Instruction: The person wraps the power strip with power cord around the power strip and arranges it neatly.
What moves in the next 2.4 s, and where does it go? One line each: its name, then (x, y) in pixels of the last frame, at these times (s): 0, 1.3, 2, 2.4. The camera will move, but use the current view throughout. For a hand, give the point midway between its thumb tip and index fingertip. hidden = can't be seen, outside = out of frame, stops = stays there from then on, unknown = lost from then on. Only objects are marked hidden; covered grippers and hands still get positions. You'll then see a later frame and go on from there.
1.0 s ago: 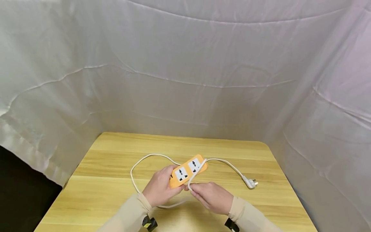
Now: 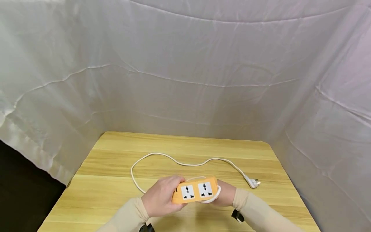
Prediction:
orange power strip with white cord: (195, 191) (190, 200) (185, 189) (183, 177)
left hand: (188, 193) (179, 201) (174, 194) (174, 185)

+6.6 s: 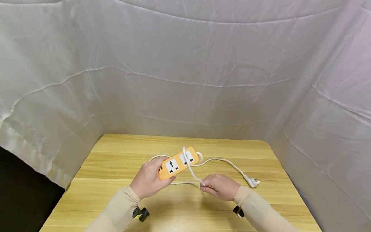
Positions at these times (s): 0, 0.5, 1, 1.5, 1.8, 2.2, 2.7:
orange power strip with white cord: hidden (182, 171) (185, 176) (188, 182) (189, 186) (192, 190) (192, 191)

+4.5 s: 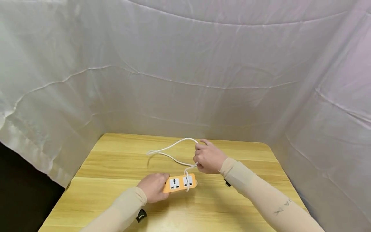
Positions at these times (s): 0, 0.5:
orange power strip with white cord: (180, 183) (177, 173)
left hand: (169, 189) (167, 180)

